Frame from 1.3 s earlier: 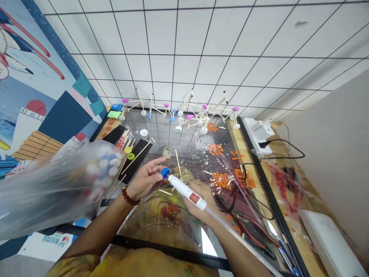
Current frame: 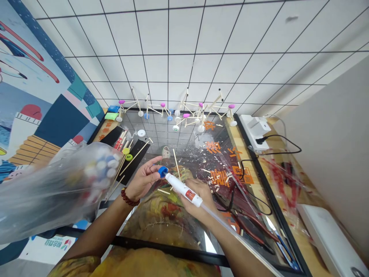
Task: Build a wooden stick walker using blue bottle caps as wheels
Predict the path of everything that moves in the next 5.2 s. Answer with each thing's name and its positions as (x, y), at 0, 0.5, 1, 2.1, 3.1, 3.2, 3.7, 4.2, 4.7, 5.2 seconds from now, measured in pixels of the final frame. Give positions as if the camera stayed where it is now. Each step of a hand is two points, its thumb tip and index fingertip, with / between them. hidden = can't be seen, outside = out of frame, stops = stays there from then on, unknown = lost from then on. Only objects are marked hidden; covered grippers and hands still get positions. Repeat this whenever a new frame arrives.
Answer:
blue bottle cap: (163, 172) (161, 168) (156, 165) (159, 171) (160, 172) stops
white hot glue gun: (184, 190) (184, 189) (194, 186) (182, 187) stops
left hand: (160, 174)/(162, 158) (159, 172)/(158, 154) (155, 167)/(154, 156) (157, 174)/(162, 166) (157, 172)/(162, 170) stops
right hand: (180, 191)/(188, 197) (174, 190)/(185, 198) (179, 190)/(185, 195) (172, 190)/(184, 196) (180, 190)/(188, 197) stops

